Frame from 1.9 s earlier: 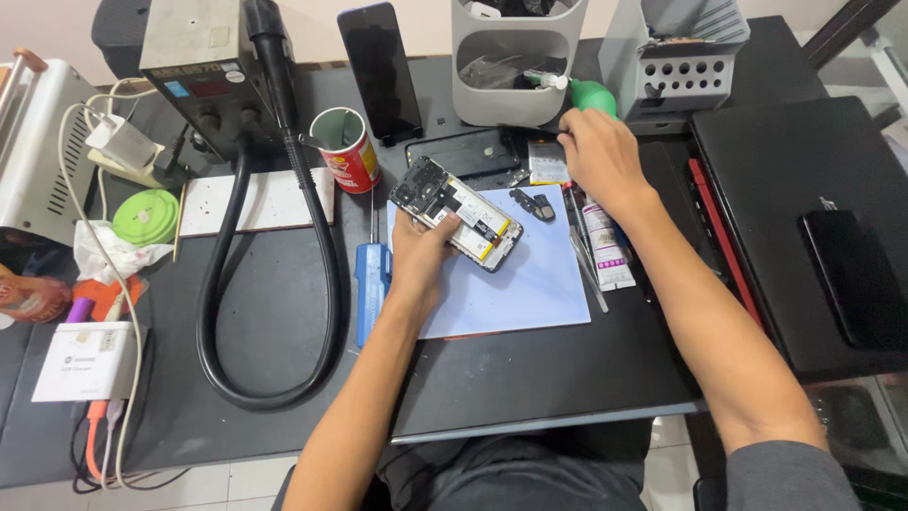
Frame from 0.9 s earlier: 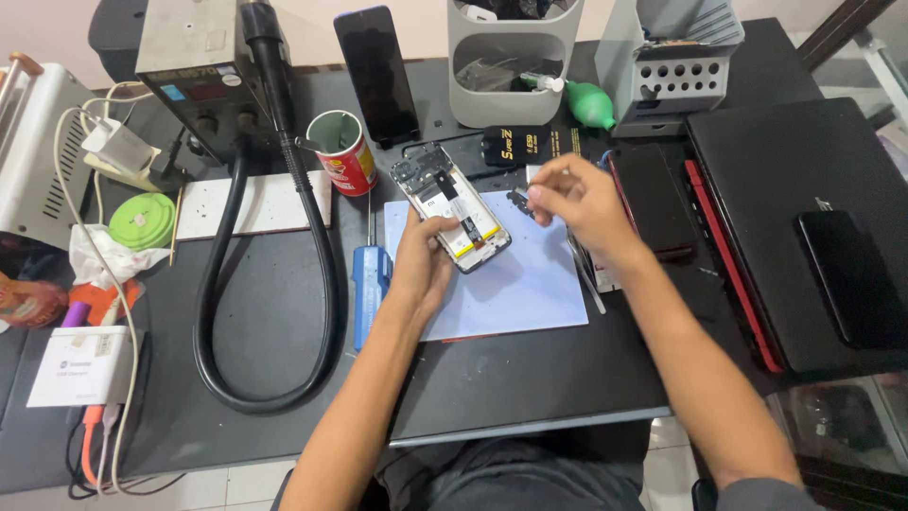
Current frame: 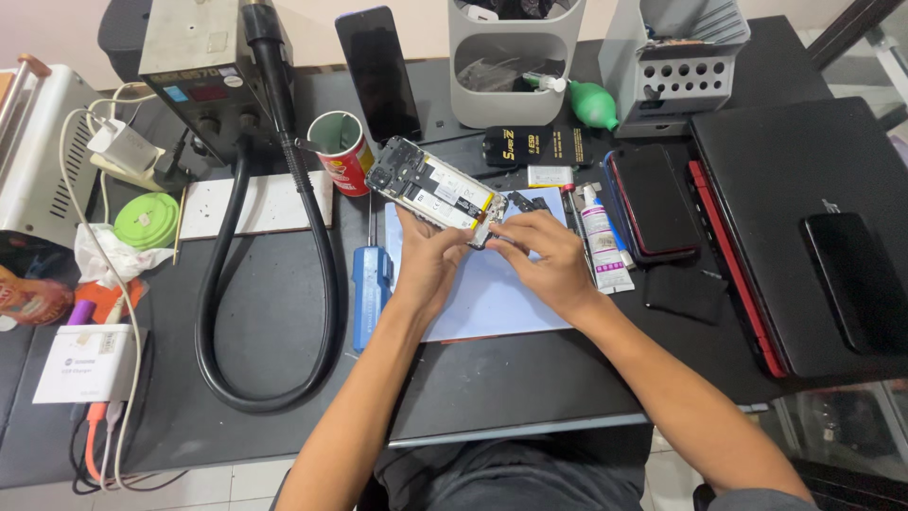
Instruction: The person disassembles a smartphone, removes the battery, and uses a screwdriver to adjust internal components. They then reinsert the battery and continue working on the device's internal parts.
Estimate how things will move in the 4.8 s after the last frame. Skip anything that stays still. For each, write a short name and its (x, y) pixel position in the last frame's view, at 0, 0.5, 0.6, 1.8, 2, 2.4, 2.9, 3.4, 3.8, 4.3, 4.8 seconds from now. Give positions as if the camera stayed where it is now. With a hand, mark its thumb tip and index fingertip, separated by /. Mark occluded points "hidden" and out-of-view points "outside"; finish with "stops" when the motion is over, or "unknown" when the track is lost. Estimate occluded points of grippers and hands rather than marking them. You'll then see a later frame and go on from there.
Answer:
opened smartphone with exposed battery: (436, 193) (441, 196) (442, 198) (449, 205) (454, 206) (454, 203) (451, 203) (457, 207) (498, 255) (494, 262) (495, 263)
small phone circuit board: (497, 212) (506, 216) (507, 218) (500, 235) (506, 238) (504, 239) (503, 238) (503, 244) (549, 253) (544, 253) hidden
left hand: (469, 235)/(424, 181) (473, 240)/(433, 185) (474, 241)/(434, 184) (488, 244)/(445, 190) (496, 247)/(451, 191) (497, 250)/(448, 190) (496, 241)/(452, 190) (476, 224)/(450, 192) (484, 281)/(463, 211) (466, 306)/(459, 238) (469, 307)/(462, 237)
right hand: (492, 247)/(494, 225) (530, 206)/(521, 206) (528, 208)/(518, 208) (511, 222)/(504, 210) (517, 222)/(509, 210) (513, 224)/(512, 208) (515, 222)/(509, 214) (516, 230)/(507, 215) (545, 233)/(532, 227) (541, 239)/(535, 228) (552, 220)/(554, 213)

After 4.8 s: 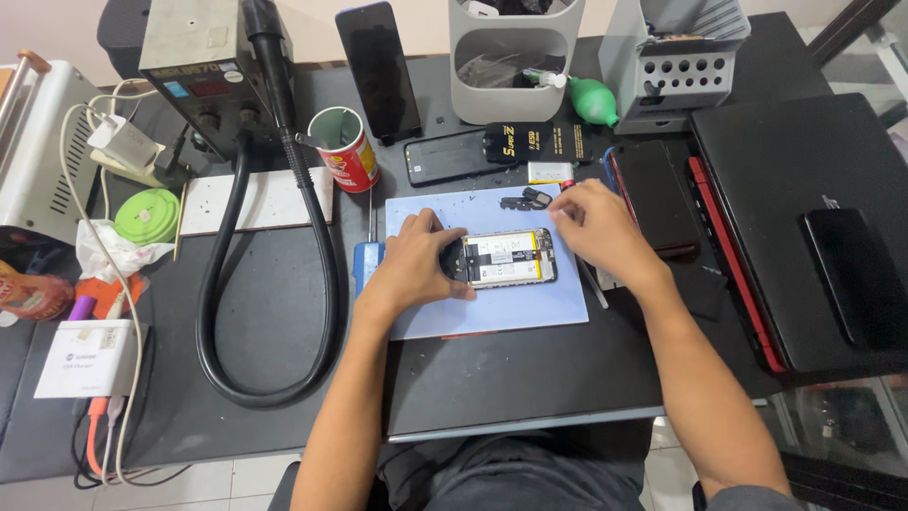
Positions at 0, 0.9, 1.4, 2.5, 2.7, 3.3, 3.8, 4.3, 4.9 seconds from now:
precision screwdriver with red cap: (572, 196) (572, 196) (568, 198) (550, 197) (553, 198) (565, 188) (556, 193) (554, 191) (552, 168)
left hand: (469, 304)/(462, 234) (430, 231)/(434, 212) (430, 230)/(437, 214) (428, 223)/(426, 222) (423, 223)/(424, 221) (431, 227)/(432, 222) (421, 218)/(420, 210) (421, 238)/(424, 224) (491, 240)/(488, 235)
right hand: (552, 217)/(554, 209) (600, 184)/(598, 178) (565, 194)/(572, 191) (550, 191)/(571, 162) (554, 187)/(581, 158) (567, 179)/(604, 146) (556, 185)/(592, 151) (557, 187)/(593, 153) (568, 197)/(593, 170)

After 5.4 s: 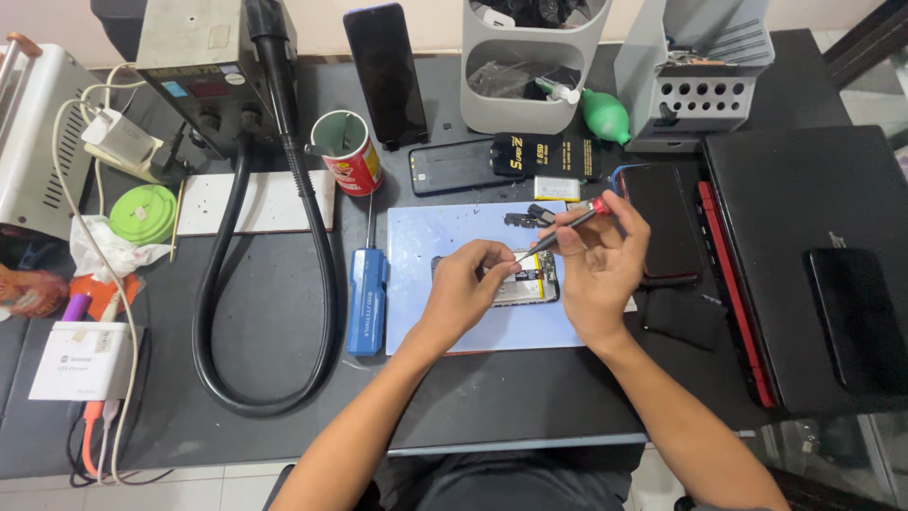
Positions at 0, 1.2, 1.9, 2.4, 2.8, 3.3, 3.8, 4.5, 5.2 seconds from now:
precision screwdriver with red cap: (562, 230) (555, 231) (544, 236) (547, 232) (579, 203) (600, 193) (602, 192) (595, 197) (605, 188)
left hand: (515, 266)/(507, 260) (509, 260)/(500, 255) (507, 257)/(496, 250) (504, 255)/(496, 249) (522, 266)/(509, 230) (540, 299)/(543, 269) (541, 297)/(548, 270) (541, 298)/(550, 269) (437, 239)/(440, 235)
right hand: (562, 232)/(604, 194) (551, 238)/(593, 202) (540, 246)/(575, 216) (523, 248)/(578, 211) (561, 211)/(626, 165) (581, 196)/(651, 156) (583, 196)/(653, 154) (571, 208)/(633, 158) (585, 198)/(656, 150)

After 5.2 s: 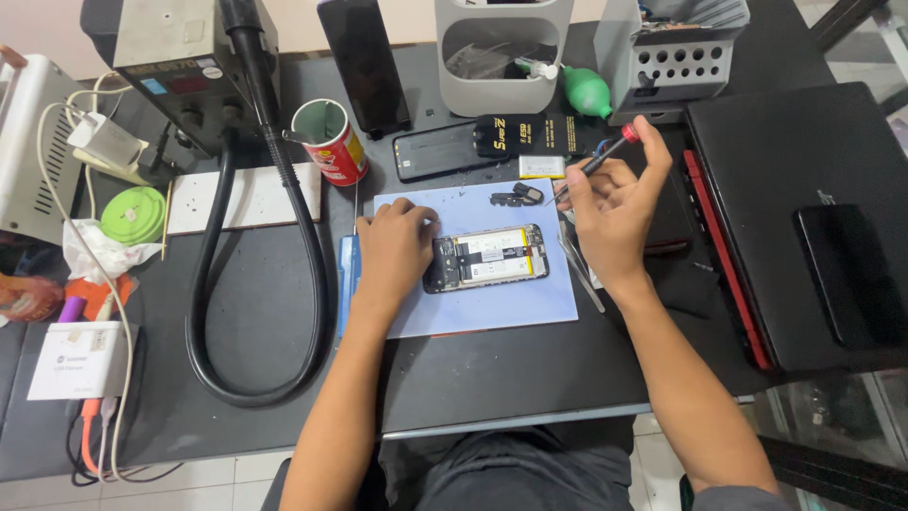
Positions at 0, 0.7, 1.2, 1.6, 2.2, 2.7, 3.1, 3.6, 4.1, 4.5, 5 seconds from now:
precision screwdriver with red cap: (592, 165) (493, 216) (483, 229) (472, 238) (467, 239) (453, 232) (461, 234) (469, 230) (456, 235) (461, 230) (515, 194)
left hand: (429, 229)/(432, 225) (417, 202)/(410, 204) (422, 200)/(415, 201) (425, 207)/(421, 206) (439, 217)/(437, 213) (444, 224)/(440, 221) (444, 227)/(441, 223) (443, 228)/(440, 225) (436, 227)/(436, 224) (437, 224)/(435, 222) (456, 221)/(451, 215)
right hand: (572, 175)/(639, 122) (478, 239)/(511, 185) (475, 251)/(499, 198) (467, 260)/(479, 213) (466, 256)/(474, 217) (447, 259)/(459, 216) (453, 253)/(465, 211) (461, 250)/(475, 209) (438, 253)/(456, 214) (447, 251)/(462, 208) (507, 195)/(547, 157)

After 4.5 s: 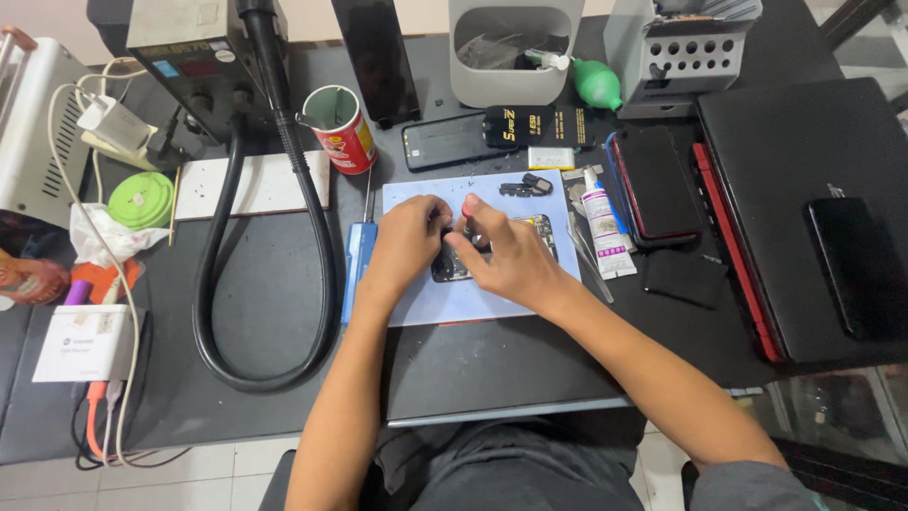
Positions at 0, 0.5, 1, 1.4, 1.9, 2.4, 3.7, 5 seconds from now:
precision screwdriver with red cap: (468, 221) (523, 187) (531, 187) (532, 185) (533, 188) (547, 174) (554, 165) (542, 176)
left hand: (443, 216)/(442, 214) (462, 213)/(458, 208) (480, 222)/(476, 217) (482, 223)/(479, 219) (482, 224)/(479, 221) (480, 209)/(487, 210) (449, 192)/(450, 187) (490, 213)/(490, 211)
right hand: (454, 242)/(470, 199) (515, 187)/(555, 149) (521, 183)/(567, 148) (522, 182)/(570, 147) (523, 185)/(568, 154) (533, 181)/(561, 137) (560, 154)/(569, 149) (547, 170)/(559, 158)

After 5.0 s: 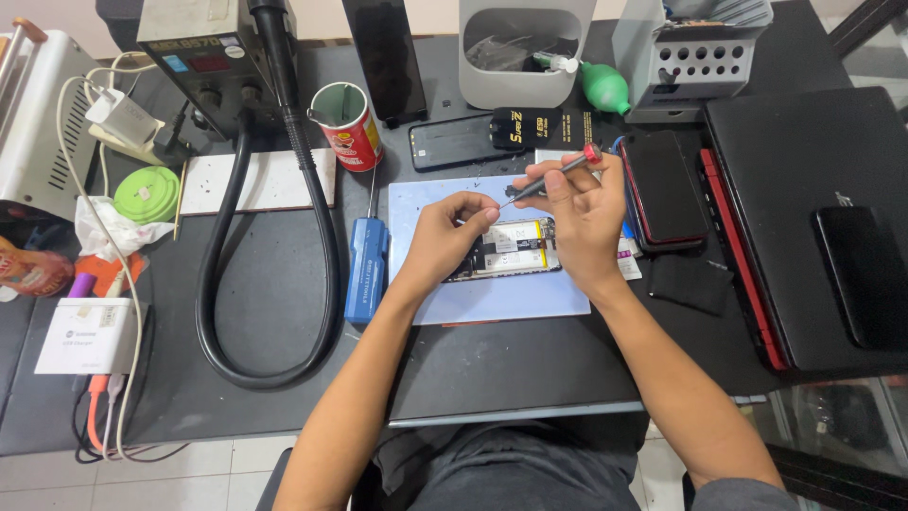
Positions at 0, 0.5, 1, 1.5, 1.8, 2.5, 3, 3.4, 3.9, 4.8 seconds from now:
opened smartphone with exposed battery: (499, 250) (499, 250) (500, 249) (497, 246) (487, 245) (471, 238) stops
precision screwdriver with red cap: (548, 179) (547, 180) (560, 165) (561, 170) (539, 180) (539, 204) (531, 218) (530, 221) (531, 222) (538, 200)
black plastic speaker module: (526, 190) (526, 190) (530, 189) (526, 197) (523, 203) (518, 214) (521, 237) (522, 239) (522, 239) (516, 218)
left hand: (495, 215)/(494, 213) (494, 214)/(494, 211) (527, 256)/(519, 215) (531, 277)/(517, 227) (520, 276)/(507, 227) (506, 267)/(491, 224) (505, 268)/(492, 225) (505, 269)/(492, 222) (506, 268)/(489, 221) (509, 228)/(501, 222)
right hand: (553, 173)/(565, 161) (543, 176)/(563, 167) (547, 166)/(554, 154) (550, 174)/(555, 168) (535, 183)/(541, 173) (523, 219)/(528, 212) (522, 234)/(514, 220) (520, 237)/(516, 214) (523, 237)/(516, 217) (530, 214)/(540, 208)

